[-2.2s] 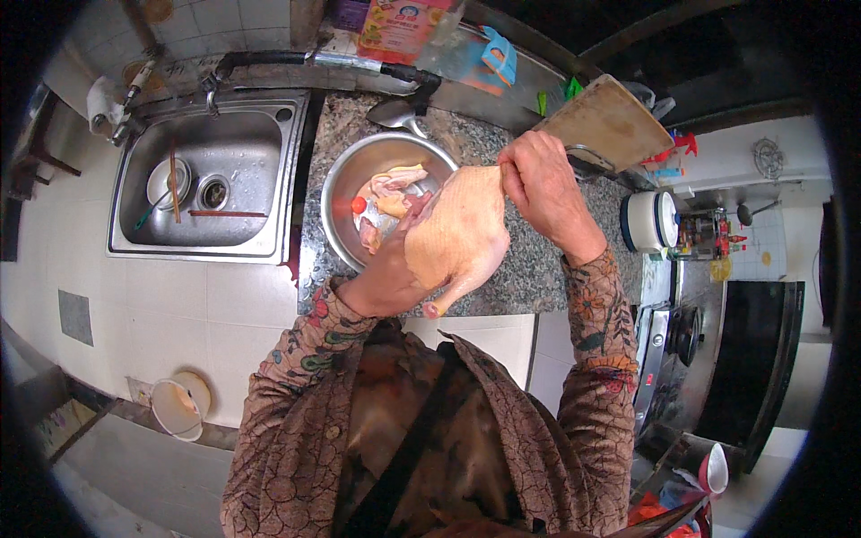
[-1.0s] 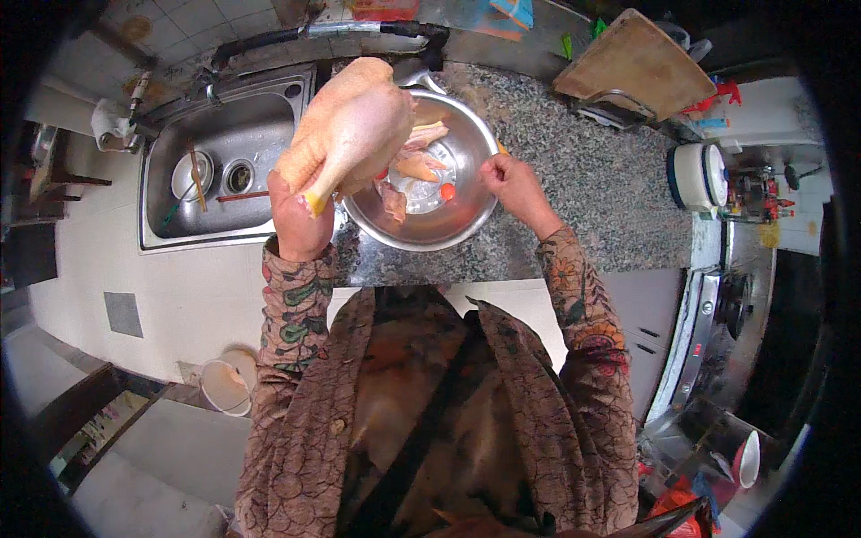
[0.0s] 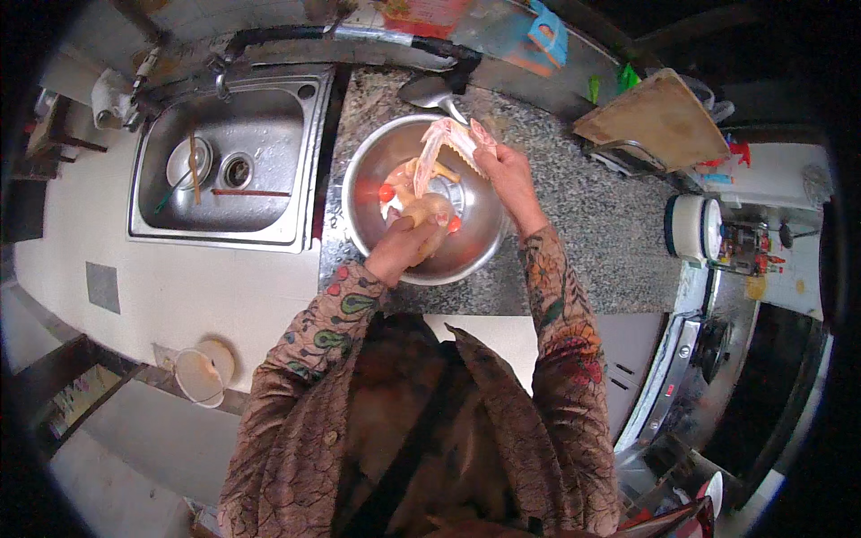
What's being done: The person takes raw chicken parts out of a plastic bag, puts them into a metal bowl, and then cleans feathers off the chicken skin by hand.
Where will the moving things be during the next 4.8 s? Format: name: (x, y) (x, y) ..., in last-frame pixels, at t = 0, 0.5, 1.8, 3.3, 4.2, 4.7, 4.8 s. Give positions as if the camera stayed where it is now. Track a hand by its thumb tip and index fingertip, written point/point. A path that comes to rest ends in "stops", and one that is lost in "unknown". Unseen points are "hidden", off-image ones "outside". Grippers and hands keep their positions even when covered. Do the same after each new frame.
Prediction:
large raw chicken piece with leg: (422, 215) (497, 245) stops
raw chicken wing: (445, 143) (485, 184) (533, 242) (532, 248) stops
left hand: (434, 223)/(438, 223) (419, 193)/(439, 184) (502, 203)/(505, 200) (489, 214)/(497, 204) (490, 232)/(495, 221) (486, 226)/(492, 207) (484, 227)/(492, 209)
right hand: (479, 155)/(478, 157) (523, 200)/(504, 196) (615, 247)/(567, 218) (514, 242)/(500, 223) (505, 246)/(501, 221) stops

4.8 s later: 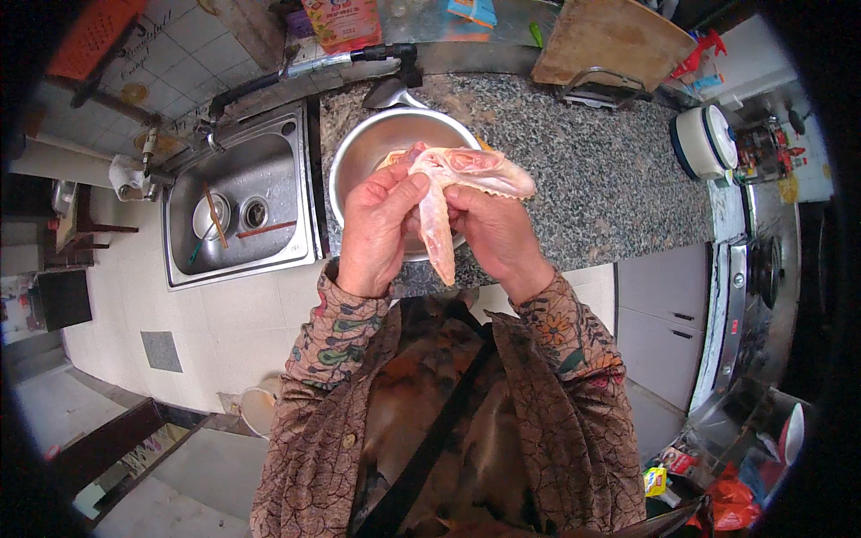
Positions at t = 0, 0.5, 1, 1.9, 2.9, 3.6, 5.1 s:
raw chicken wing: (453, 180) (452, 178) (455, 181) (427, 166) (372, 154) (384, 151) (417, 184)
left hand: (420, 176)/(432, 162) (418, 174)/(424, 153) (424, 178)/(426, 157) (401, 159)/(402, 147) (340, 152)/(341, 138) (351, 158)/(361, 144) (386, 171)/(390, 155)
right hand: (456, 189)/(445, 174) (454, 192)/(444, 184) (457, 200)/(444, 185) (443, 216)/(435, 224) (434, 230)/(424, 232) (470, 191)/(464, 203) (488, 185)/(481, 187)

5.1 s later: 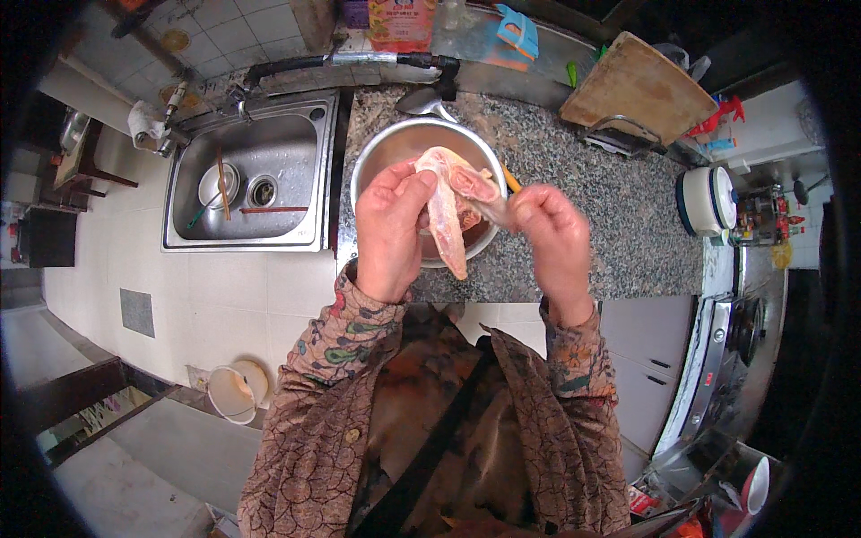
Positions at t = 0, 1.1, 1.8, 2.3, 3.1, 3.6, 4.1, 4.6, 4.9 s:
raw chicken wing: (453, 191) (469, 185) (469, 188) (461, 187) (463, 191) (463, 193) (461, 190) (471, 206) (472, 209)
left hand: (428, 173)/(431, 159) (442, 183)/(439, 160) (444, 187)/(443, 162) (436, 188)/(437, 166) (427, 182)/(437, 165) (424, 182)/(435, 167) (421, 182)/(436, 167) (475, 219)/(474, 180) (469, 204)/(471, 185)
right hand: (519, 206)/(511, 206) (477, 207)/(480, 202) (475, 214)/(475, 206) (493, 206)/(491, 215) (538, 207)/(534, 196) (530, 203)/(531, 202) (514, 216)/(514, 193) (513, 215)/(523, 185) (503, 224)/(513, 185)

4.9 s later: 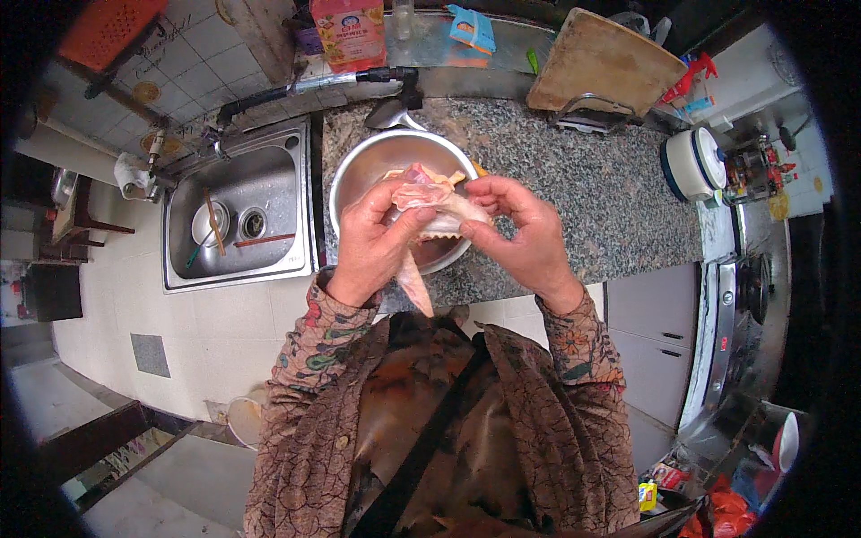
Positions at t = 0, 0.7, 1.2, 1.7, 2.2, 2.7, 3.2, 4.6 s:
raw chicken wing: (433, 215) (429, 226) (427, 226) (421, 223) (400, 216) stops
left hand: (430, 211)/(429, 192) (421, 215)/(423, 198) (419, 218)/(421, 202) (407, 207)/(412, 189) (389, 196)/(394, 182) (379, 197)/(376, 184) (376, 199)/(373, 187) (373, 231)/(367, 193)
right hand: (466, 225)/(471, 185) (462, 209)/(459, 205) (465, 198)/(459, 204) (463, 187)/(458, 196) (458, 233)/(458, 222) (442, 220)/(447, 214) (441, 220)/(447, 223) (446, 172)/(452, 158)

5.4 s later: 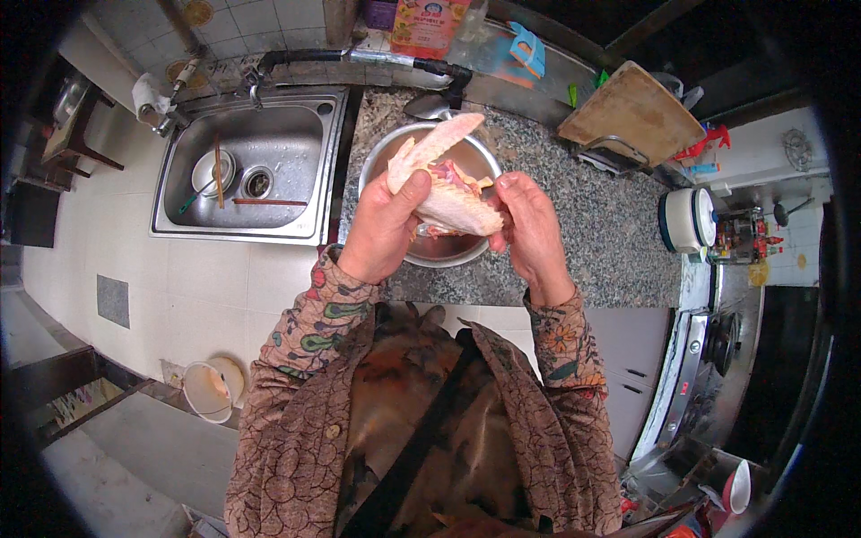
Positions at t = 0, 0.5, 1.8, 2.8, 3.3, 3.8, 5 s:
raw chicken wing: (439, 191) (436, 190) (437, 206) (414, 215) (418, 219) (423, 230) (455, 249)
left hand: (421, 175)/(439, 158) (414, 163)/(431, 154) (448, 228)/(446, 189) (435, 235)/(435, 213) (438, 240)/(442, 221) (443, 254)/(442, 234) (471, 282)/(459, 259)
right hand: (507, 179)/(493, 187) (497, 221)/(500, 210) (506, 187)/(505, 184) (443, 192)/(437, 179) (448, 192)/(447, 180) (442, 206)/(443, 197) (479, 220)/(484, 217)

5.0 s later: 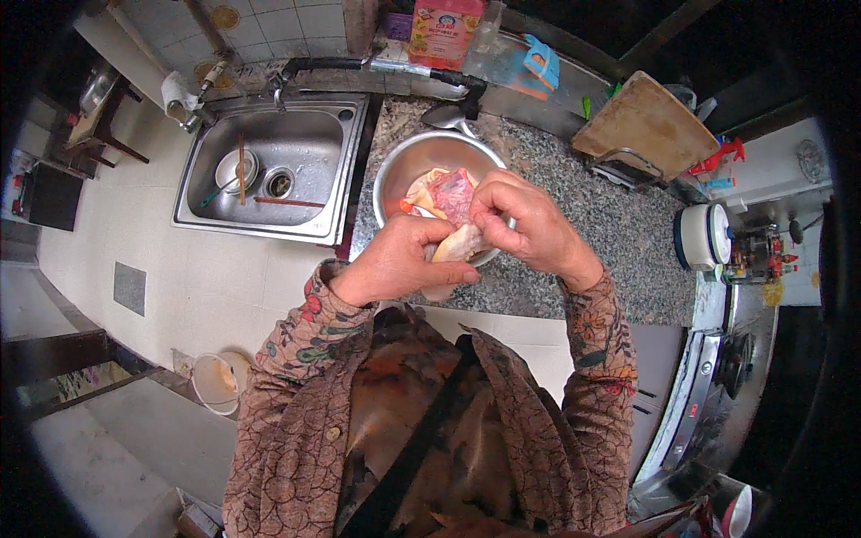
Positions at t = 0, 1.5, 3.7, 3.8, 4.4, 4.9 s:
raw chicken wing: (456, 247) (218, 213) (177, 137) (179, 135) (189, 143) (187, 146)
left hand: (470, 280)/(461, 258) (217, 233)/(224, 219) (169, 142)/(182, 135) (171, 142)/(183, 134) (185, 155)/(194, 147) (184, 158)/(189, 154)
right hand: (480, 219)/(485, 217) (219, 180)/(223, 188) (289, 136)/(291, 137) (275, 131)/(278, 133) (203, 125)/(206, 124) (206, 122)/(206, 120)

